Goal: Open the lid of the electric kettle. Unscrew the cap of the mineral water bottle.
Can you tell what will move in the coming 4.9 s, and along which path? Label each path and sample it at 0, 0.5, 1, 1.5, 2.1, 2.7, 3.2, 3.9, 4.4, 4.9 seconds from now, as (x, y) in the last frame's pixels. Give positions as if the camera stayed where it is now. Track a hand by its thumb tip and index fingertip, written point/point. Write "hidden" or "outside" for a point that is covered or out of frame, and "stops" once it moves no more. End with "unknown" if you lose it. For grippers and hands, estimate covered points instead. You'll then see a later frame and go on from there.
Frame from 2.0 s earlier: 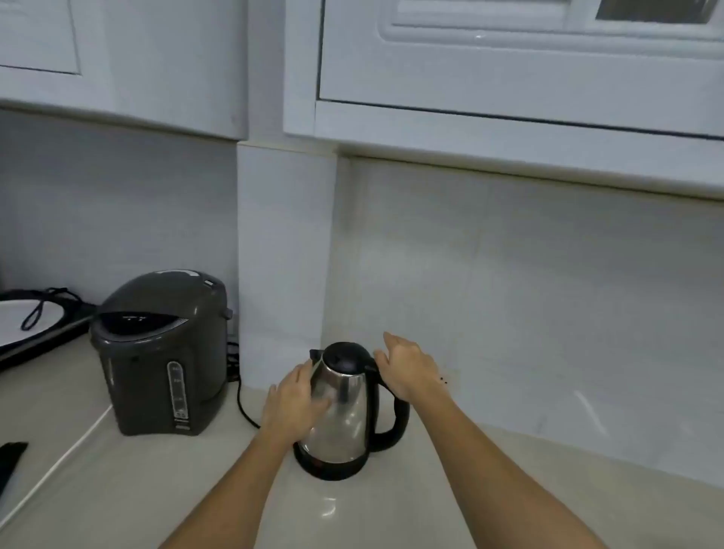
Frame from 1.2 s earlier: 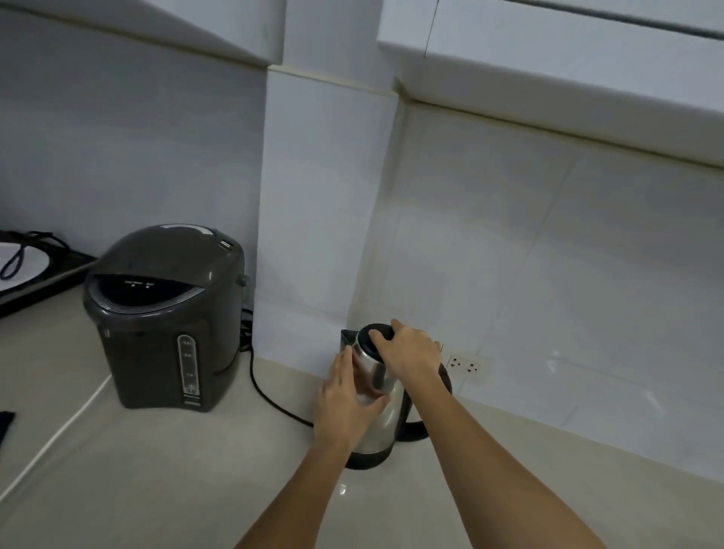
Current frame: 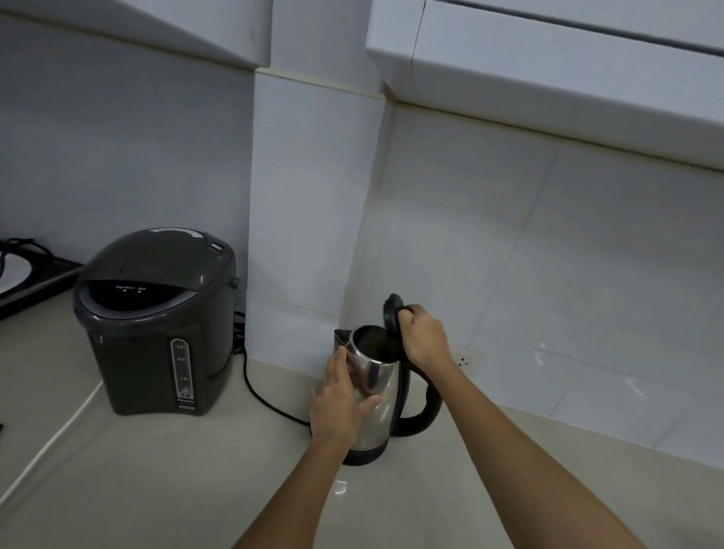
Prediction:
stainless steel electric kettle with black lid and handle: (370, 395) (372, 396) (370, 395) (406, 378) (539, 461) (554, 492) (545, 487) stops
left hand: (382, 394)/(336, 343) (381, 395)/(338, 344) (380, 397)/(338, 344) (418, 381)/(380, 324) (560, 474)/(511, 401) (577, 516)/(531, 437) outside/(640, 510) outside outside outside
right hand: (407, 312)/(401, 322) (448, 358)/(429, 349) (421, 381)/(428, 382) (467, 367)/(471, 368) (617, 455)/(618, 453) (639, 493)/(636, 484) outside outside outside outside

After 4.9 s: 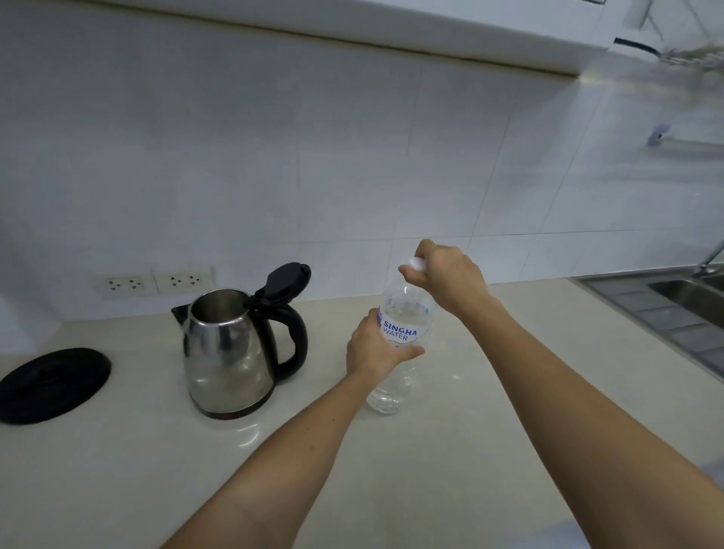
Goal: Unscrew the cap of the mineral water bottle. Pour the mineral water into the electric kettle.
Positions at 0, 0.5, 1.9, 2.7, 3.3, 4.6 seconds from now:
clear plastic Singha water bottle: (400, 338) (247, 389) (45, 448) (50, 445) (54, 440) (77, 341)
white bottle cap: (416, 265) (221, 290) outside outside outside outside
left hand: (426, 349)/(390, 322) (261, 402)/(223, 356) (4, 496)/outside (5, 495)/outside (61, 473)/outside (84, 370)/(68, 295)
right hand: (405, 264)/(424, 260) (203, 289)/(233, 285) outside outside outside (258, 305)/(269, 276)

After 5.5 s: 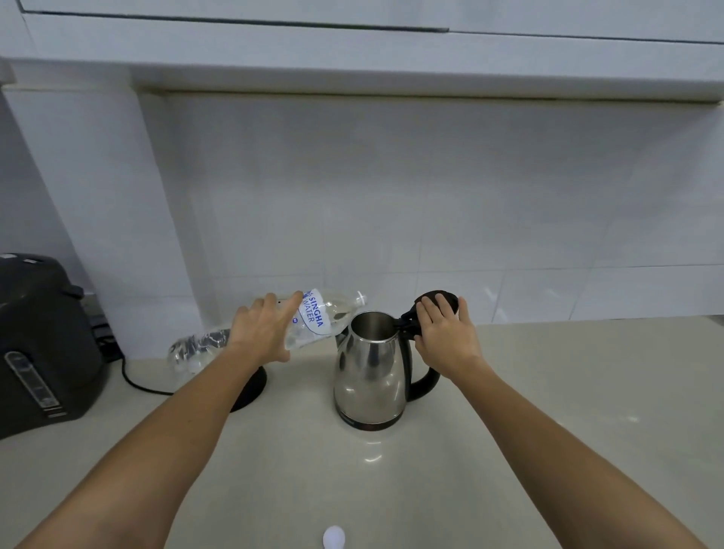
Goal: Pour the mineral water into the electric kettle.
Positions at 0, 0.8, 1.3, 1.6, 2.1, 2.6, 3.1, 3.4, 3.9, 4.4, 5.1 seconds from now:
clear plastic Singha water bottle: (268, 334) (262, 338) (257, 335) (257, 336) (254, 334) (251, 332) (252, 332) stops
left hand: (283, 352)/(295, 292) (274, 353)/(295, 293) (271, 348)/(289, 289) stops

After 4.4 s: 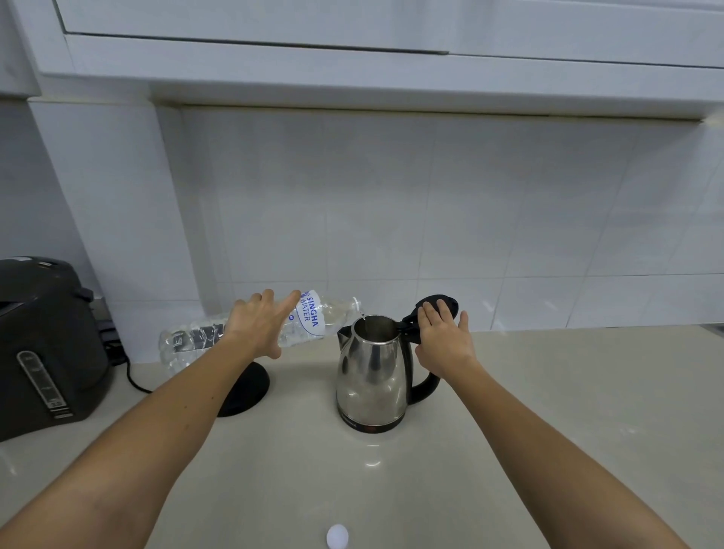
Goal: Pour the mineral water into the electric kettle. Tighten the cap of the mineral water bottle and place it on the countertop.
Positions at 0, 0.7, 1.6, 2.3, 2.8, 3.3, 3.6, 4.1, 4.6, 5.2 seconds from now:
clear plastic Singha water bottle: (260, 331) (264, 330) (266, 367) (255, 386) (255, 386) (255, 385) (256, 384) (255, 384) (254, 386) (248, 385)
white bottle cap: (337, 537) (337, 537) (337, 537) (322, 536) (256, 288) (238, 310) (239, 310) (239, 310) (237, 312) (246, 310)
left hand: (273, 347)/(292, 290) (277, 347)/(295, 290) (295, 376)/(243, 341) (287, 402)/(229, 367) (283, 405)/(234, 372) (283, 406)/(234, 371) (283, 406)/(235, 370) (283, 405)/(234, 370) (284, 405)/(236, 371) (272, 444)/(247, 384)
right hand: (418, 342)/(423, 304) (419, 341)/(423, 304) (325, 513)/(332, 494) outside/(312, 539) (255, 292)/(259, 284) (249, 312)/(226, 310) (252, 313)/(234, 310) (238, 320)/(245, 309) (229, 313)/(251, 302) (222, 363)/(261, 323)

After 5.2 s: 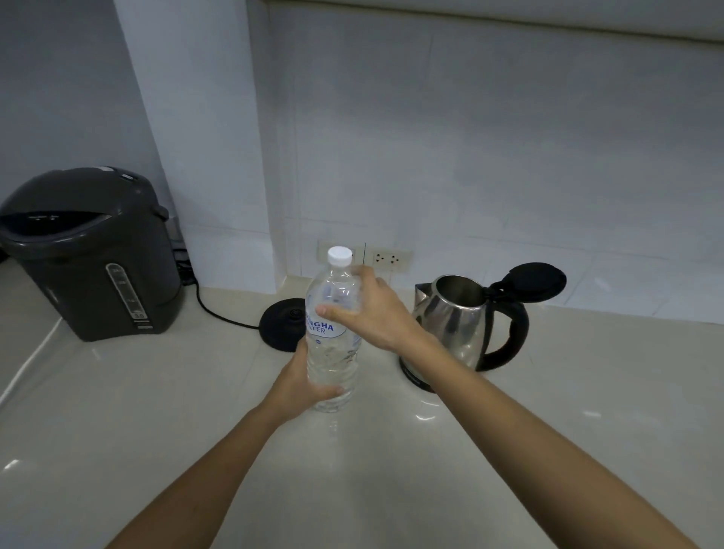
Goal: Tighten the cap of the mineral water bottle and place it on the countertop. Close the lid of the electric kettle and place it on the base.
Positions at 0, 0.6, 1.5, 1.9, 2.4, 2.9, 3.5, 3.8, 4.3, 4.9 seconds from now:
clear plastic Singha water bottle: (334, 334) (350, 338) (654, 365) (670, 368) (677, 359) stops
white bottle cap: (339, 256) (368, 255) (704, 282) (716, 294) outside stops
left hand: (346, 392)/(321, 329) (351, 403)/(334, 347) (635, 430)/(589, 377) (647, 426)/(603, 382) (611, 411)/(593, 378) (475, 342)/(446, 315) (451, 339)/(414, 307) (448, 342)/(415, 308) stops
right hand: (314, 309)/(348, 270) (337, 320)/(374, 274) (662, 349)/(697, 301) (678, 355)/(707, 310) (688, 352)/outside (570, 298)/(583, 275) (503, 262)/(513, 239) (447, 292)/(453, 265) (457, 276)/(460, 266) (470, 287)/(477, 269)

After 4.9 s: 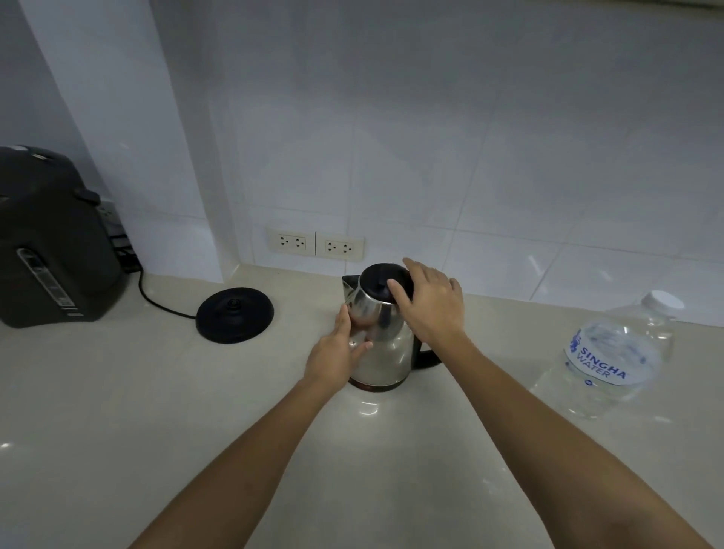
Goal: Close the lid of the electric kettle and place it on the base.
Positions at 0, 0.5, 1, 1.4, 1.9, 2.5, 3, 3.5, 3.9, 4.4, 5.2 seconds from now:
stainless steel electric kettle with black lid and handle: (382, 331) (386, 329) (359, 311) (267, 269) (236, 271) (239, 275) (223, 275) (215, 271) (227, 276) stops
left hand: (370, 339)/(341, 299) (386, 348)/(343, 302) (360, 320)/(318, 277) (256, 276)/(237, 240) (226, 280)/(201, 239) (224, 281)/(200, 237) (220, 290)/(177, 252) (210, 283)/(165, 250) (218, 288)/(180, 248) stops
right hand: (394, 280)/(409, 260) (441, 314)/(450, 317) (416, 291)/(424, 296) (315, 256)/(327, 262) (280, 260)/(292, 266) (279, 273)/(289, 274) (266, 259)/(273, 252) (255, 248)/(262, 238) (267, 262)/(274, 255) (270, 262)/(282, 247) (260, 258)/(274, 232)

